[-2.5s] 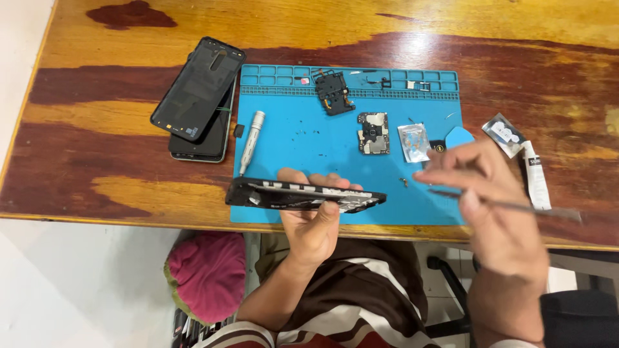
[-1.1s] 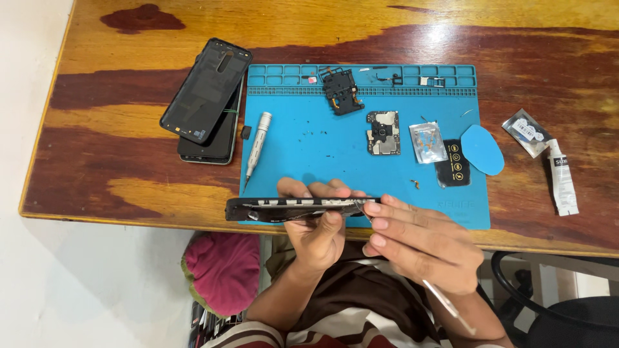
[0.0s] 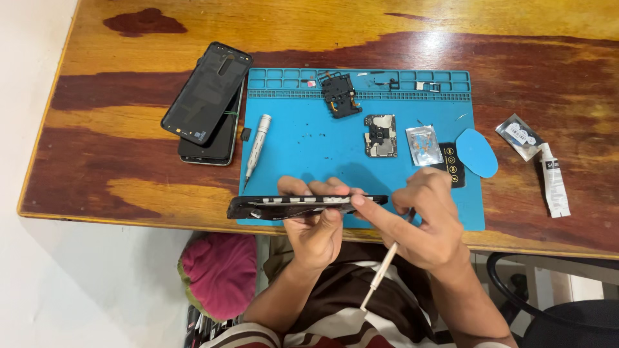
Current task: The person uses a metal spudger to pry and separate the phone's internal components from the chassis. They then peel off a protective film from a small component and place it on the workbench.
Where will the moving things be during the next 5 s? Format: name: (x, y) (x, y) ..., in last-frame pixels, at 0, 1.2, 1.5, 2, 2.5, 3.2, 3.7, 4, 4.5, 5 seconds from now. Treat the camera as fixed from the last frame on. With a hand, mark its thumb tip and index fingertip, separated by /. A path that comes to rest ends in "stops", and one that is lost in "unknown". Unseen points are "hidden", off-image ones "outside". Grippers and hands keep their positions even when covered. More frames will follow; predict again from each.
opened phone chassis: (308, 206) (314, 231) (330, 205) (353, 212) (352, 206) (353, 204) (359, 201) stops
metal spudger: (389, 259) (398, 283) (418, 256) (428, 218) (455, 151) (447, 169) (465, 229) (512, 229) (479, 275) (442, 298)
small silver anti-static parts packet: (424, 145) (424, 145) (424, 145) (424, 145) (424, 145) (424, 160) (407, 199) (387, 189) (371, 194) (365, 192)
left hand: (333, 212)/(311, 195) (344, 236)/(320, 216) (357, 232)/(340, 202) (357, 260)/(330, 177) (361, 253)/(329, 189) (368, 262)/(328, 195) (425, 265)/(417, 238) (388, 230)/(388, 218) (379, 227)/(378, 214) (375, 218)/(382, 203)
right hand: (356, 219)/(355, 200) (365, 228)/(368, 222) (381, 203)/(388, 190) (400, 207)/(398, 199) (452, 166)/(459, 145) (433, 194)/(440, 162) (430, 232)/(426, 230) (495, 233)/(452, 214) (452, 261)/(445, 228) (397, 271)/(405, 242)

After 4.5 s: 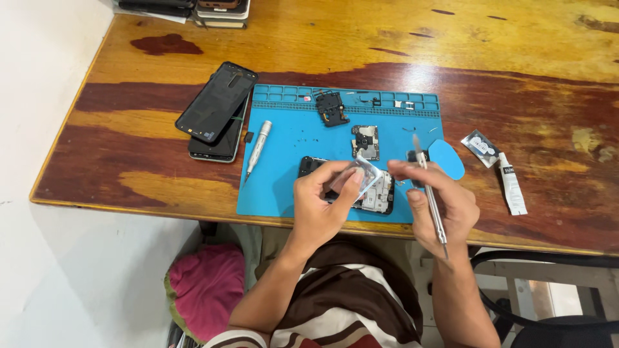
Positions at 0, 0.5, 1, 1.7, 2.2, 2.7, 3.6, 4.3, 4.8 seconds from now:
metal spudger: (430, 196) (404, 216) (409, 210) (380, 219) (390, 206) (435, 202) (430, 186) (373, 178) (371, 179)
small silver anti-static parts packet: (356, 178) (351, 174) (351, 169) (347, 173) (346, 172) (344, 168) stops
left hand: (358, 175)/(359, 169) (355, 169)/(361, 162) (354, 165)/(360, 156) (349, 167)/(355, 151) (349, 168)/(353, 152) (364, 178)/(353, 148) (321, 160)/(344, 145) (340, 161)/(349, 148) (336, 160)/(346, 153)
right hand: (410, 185)/(406, 167) (371, 199)/(376, 176) (376, 178)/(375, 167) (357, 174)/(360, 166) (368, 175)/(368, 165) (406, 178)/(399, 167) (497, 242)/(417, 145) (380, 189)/(370, 163) (369, 185)/(363, 157)

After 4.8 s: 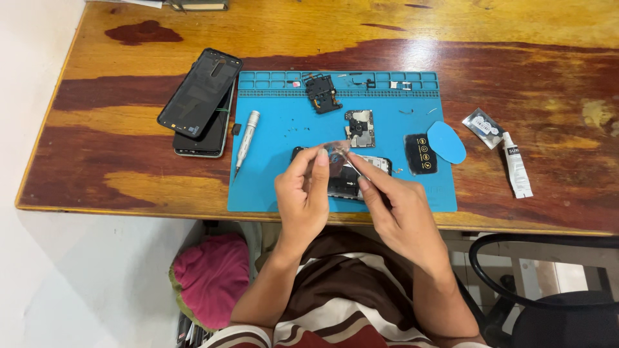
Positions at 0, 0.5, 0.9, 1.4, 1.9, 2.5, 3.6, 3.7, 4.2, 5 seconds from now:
metal spudger: (363, 174) (365, 175) (357, 172) (357, 173) hidden hidden hidden hidden hidden (377, 148)
small silver anti-static parts packet: (335, 158) (340, 160) (338, 161) (347, 164) (356, 165) (357, 162) (346, 152) (344, 157) (339, 161) (348, 163)
left hand: (324, 155)/(335, 147) (329, 154)/(335, 141) (328, 155)/(330, 149) (338, 161)/(345, 148) (341, 170)/(354, 157) (343, 173)/(355, 162) (333, 157)/(330, 156) (335, 158)/(334, 156) (328, 155)/(323, 158) (338, 156)/(337, 155)
right hand: (361, 181)/(353, 151) (362, 183)/(356, 153) (359, 185)/(357, 161) (359, 176)/(353, 180) (356, 178)/(346, 188) (356, 177)/(342, 182) (346, 165)/(340, 177) (347, 162)/(341, 173) (344, 170)/(338, 181) (360, 157)/(359, 157)

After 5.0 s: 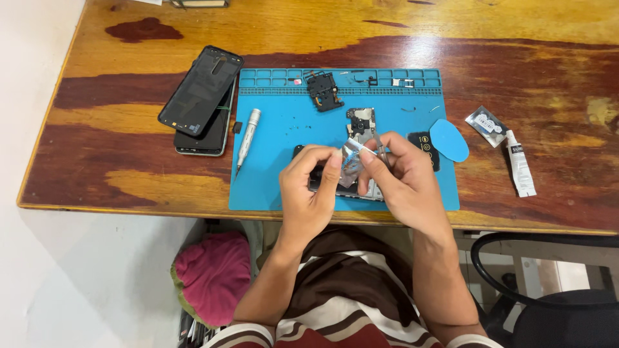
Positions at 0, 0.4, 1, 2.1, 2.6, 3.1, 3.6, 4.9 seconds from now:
metal spudger: (380, 147) (375, 161) (371, 159) (378, 163) hidden hidden hidden hidden
small silver anti-static parts packet: (350, 162) (334, 171) (332, 166) (332, 166) (323, 168) (327, 168) (335, 167) (328, 195)
left hand: (341, 156)/(340, 154) (345, 162)/(341, 158) (343, 165)/(343, 160) (340, 168)/(340, 157) (327, 156)/(323, 153) (334, 158)/(325, 146) (334, 155)/(331, 151) (330, 175)/(341, 167)
right hand: (362, 156)/(361, 157) (356, 170)/(356, 169) (355, 167)/(360, 164) (353, 168)/(355, 166) (355, 182)/(346, 163) (349, 165)/(352, 150) (359, 171)/(352, 147) (383, 155)/(378, 149)

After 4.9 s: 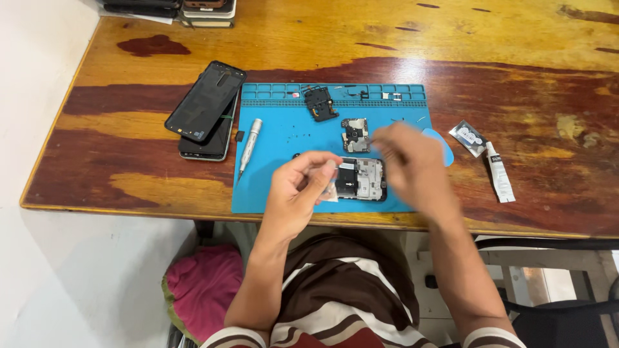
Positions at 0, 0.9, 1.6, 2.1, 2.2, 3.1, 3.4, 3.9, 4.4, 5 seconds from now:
metal spudger: hidden (390, 176) (386, 174) (384, 173) (384, 175) (371, 181) (366, 178) (360, 176) (351, 185) (357, 187)
small silver anti-static parts packet: (326, 184) (350, 171) (348, 173) (346, 174) (344, 175) (337, 174) (334, 176) (332, 178) (326, 183) (324, 176)
left hand: (328, 165)/(338, 159) (339, 163)/(341, 160) (339, 168)/(339, 165) (344, 171)/(341, 164) (345, 174)/(345, 166) (334, 174)/(335, 162) (337, 176)/(338, 164) (340, 178)/(339, 166) (338, 175)/(336, 175) (346, 172)/(339, 150)
right hand: (374, 146)/(370, 141) (373, 173)/(371, 170) (376, 174)/(373, 162) (369, 175)/(370, 169) (368, 177)/(369, 171) (372, 186)/(370, 172) (367, 183)/(366, 169) (370, 182)/(367, 170) (360, 189)/(356, 180) (351, 195)/(348, 184)

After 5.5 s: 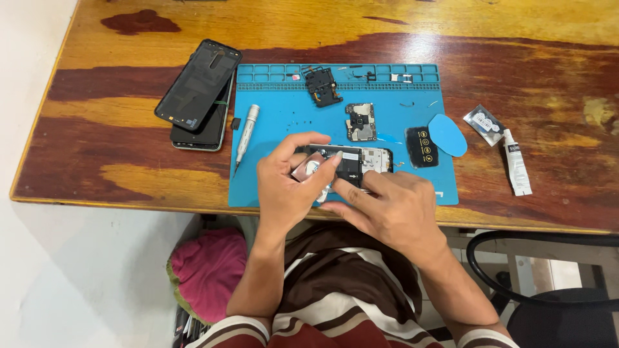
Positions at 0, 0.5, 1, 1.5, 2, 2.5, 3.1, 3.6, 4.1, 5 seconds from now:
metal spudger: (368, 192) (373, 191) (378, 189) (376, 186) (389, 173) (389, 181) (397, 171) (390, 175) (390, 174) (391, 164)
small silver anti-static parts packet: (312, 175) (317, 171) (321, 175) (326, 178) (351, 180) (350, 178) (351, 167) (352, 166) (353, 167) (348, 159)
left hand: (335, 160)/(327, 142) (333, 153)/(321, 144) (331, 156)/(329, 153) (332, 158)/(334, 158) (346, 176)/(350, 165) (338, 183)/(343, 179) (342, 173)/(343, 165) (347, 174)/(347, 163) (349, 174)/(349, 165) (352, 169)/(353, 158)
right hand: (328, 209)/(335, 182) (333, 200)/(340, 181) (350, 192)/(348, 183) (347, 190)/(348, 183) (368, 173)/(369, 163) (366, 182)/(364, 171) (363, 182)/(362, 166) (361, 180)/(359, 173) (361, 179)/(360, 176) (365, 169)/(363, 170)

